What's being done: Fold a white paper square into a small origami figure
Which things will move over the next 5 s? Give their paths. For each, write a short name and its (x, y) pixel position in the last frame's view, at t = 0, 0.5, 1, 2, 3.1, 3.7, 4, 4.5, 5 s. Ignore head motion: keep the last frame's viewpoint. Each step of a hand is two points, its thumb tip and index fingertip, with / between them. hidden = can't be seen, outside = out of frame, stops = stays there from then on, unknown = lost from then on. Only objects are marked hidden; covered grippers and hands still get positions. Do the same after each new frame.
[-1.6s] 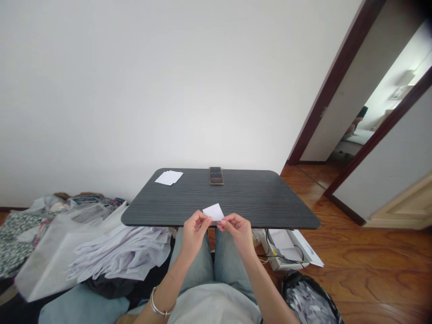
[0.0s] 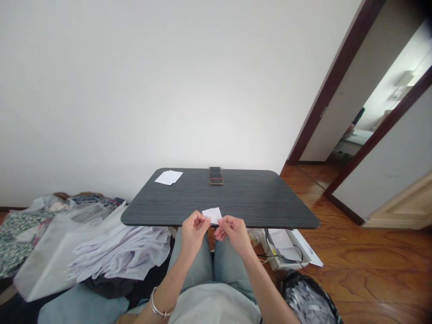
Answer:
folded white paper square: (213, 215) (213, 215) (213, 215) (212, 215) (215, 216) (215, 218) (215, 217) (216, 217) (212, 225)

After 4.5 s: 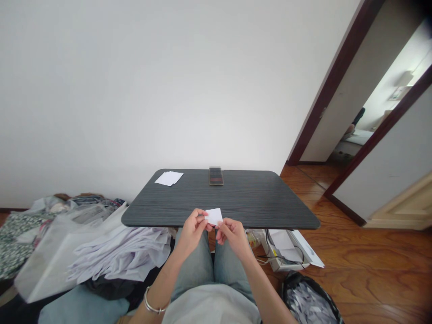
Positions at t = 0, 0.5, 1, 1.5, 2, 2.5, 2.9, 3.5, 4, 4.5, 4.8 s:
left hand: (210, 219)/(207, 217) (208, 219)/(206, 217) (212, 221)/(207, 207) (213, 220)/(210, 216) (215, 221)/(215, 219) (213, 229)/(212, 222) (210, 224)/(211, 226) (209, 223)/(209, 226) (209, 224)/(211, 229) (210, 227)/(211, 221) (214, 223)/(215, 225)
right hand: (218, 221)/(217, 230) (222, 218)/(218, 228) (220, 220)/(223, 220) (223, 219)/(221, 220) (218, 231)/(217, 229) (219, 225)/(221, 226) (217, 227)/(220, 224) (218, 228)/(221, 225) (221, 221)/(222, 225) (218, 222)/(219, 227) (222, 220)/(222, 224)

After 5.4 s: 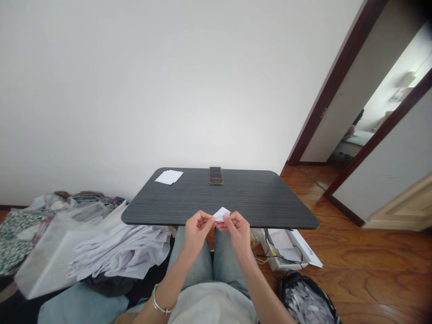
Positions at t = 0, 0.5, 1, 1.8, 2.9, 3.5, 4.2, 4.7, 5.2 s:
left hand: (216, 219)/(213, 221) (210, 218)/(215, 216) (211, 219)/(215, 216) (217, 219)/(215, 219) (220, 217)/(219, 213) stops
right hand: (225, 216)/(226, 223) (225, 216)/(226, 223) (225, 215)/(226, 223) (225, 215)/(227, 223) (226, 217)/(229, 223) (230, 215)/(230, 214) (222, 217)/(225, 221) stops

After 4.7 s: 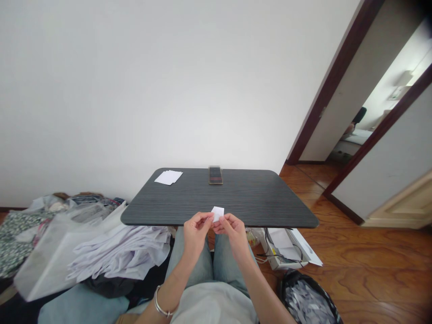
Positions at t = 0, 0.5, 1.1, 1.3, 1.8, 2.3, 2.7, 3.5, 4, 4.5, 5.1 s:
folded white paper square: (217, 213) (218, 213) (218, 215) (217, 214) (216, 214) (215, 215) (213, 216) (213, 218) (212, 218) stops
left hand: (213, 218)/(214, 217) (214, 218)/(214, 216) (214, 219)/(215, 215) (215, 220)/(215, 215) (214, 220)/(213, 216) (214, 222)/(213, 217) (216, 223)/(214, 217) (209, 227)/(214, 218) (204, 229)/(211, 218) (206, 226)/(207, 219) (207, 223)/(208, 219)
right hand: (220, 217)/(219, 221) (220, 217)/(218, 223) (221, 216)/(220, 224) (220, 216)/(220, 225) (216, 219)/(217, 226) (216, 220)/(220, 228) (217, 220)/(220, 229) (219, 218)/(220, 228) (218, 219)/(219, 228) (211, 226)/(212, 236) (212, 223)/(212, 233)

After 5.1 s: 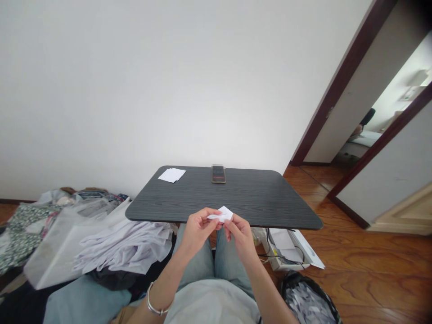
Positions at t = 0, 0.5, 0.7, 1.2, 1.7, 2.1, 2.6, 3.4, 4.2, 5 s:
folded white paper square: (223, 214) (225, 215) (226, 215) (223, 219) (223, 222) (223, 226) (222, 222) (216, 225) (218, 235) (218, 223)
left hand: (221, 219)/(221, 215) (219, 221)/(225, 216) (219, 223)/(225, 213) (218, 217)/(218, 215) (218, 219)/(216, 216) (218, 220)/(215, 219) (220, 217)/(217, 215) (218, 217)/(215, 217) (226, 226)/(217, 221) (226, 225)/(222, 223)
right hand: (226, 220)/(224, 229) (228, 220)/(229, 230) (230, 220)/(229, 229) (227, 219)/(227, 224) (227, 221)/(227, 221) (228, 221)/(230, 228) (228, 221)/(228, 226) (224, 219)/(224, 220) (226, 223)/(226, 230) (228, 215)/(228, 223)

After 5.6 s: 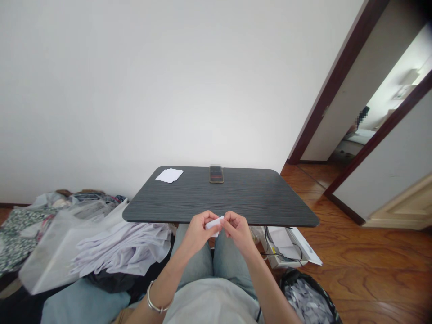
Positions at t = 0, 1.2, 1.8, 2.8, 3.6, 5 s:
folded white paper square: (215, 223) (217, 218) (216, 218) (219, 218) (219, 217) (221, 214)
left hand: (224, 227)/(220, 224) (217, 215)/(217, 210) (215, 217)/(217, 209) (221, 217)/(220, 212) (220, 219)/(217, 213) (216, 214)/(217, 206)
right hand: (220, 219)/(226, 228) (224, 213)/(227, 220) (222, 213)/(226, 220) (227, 213)/(229, 221) (229, 211)/(231, 222) (229, 211)/(229, 211)

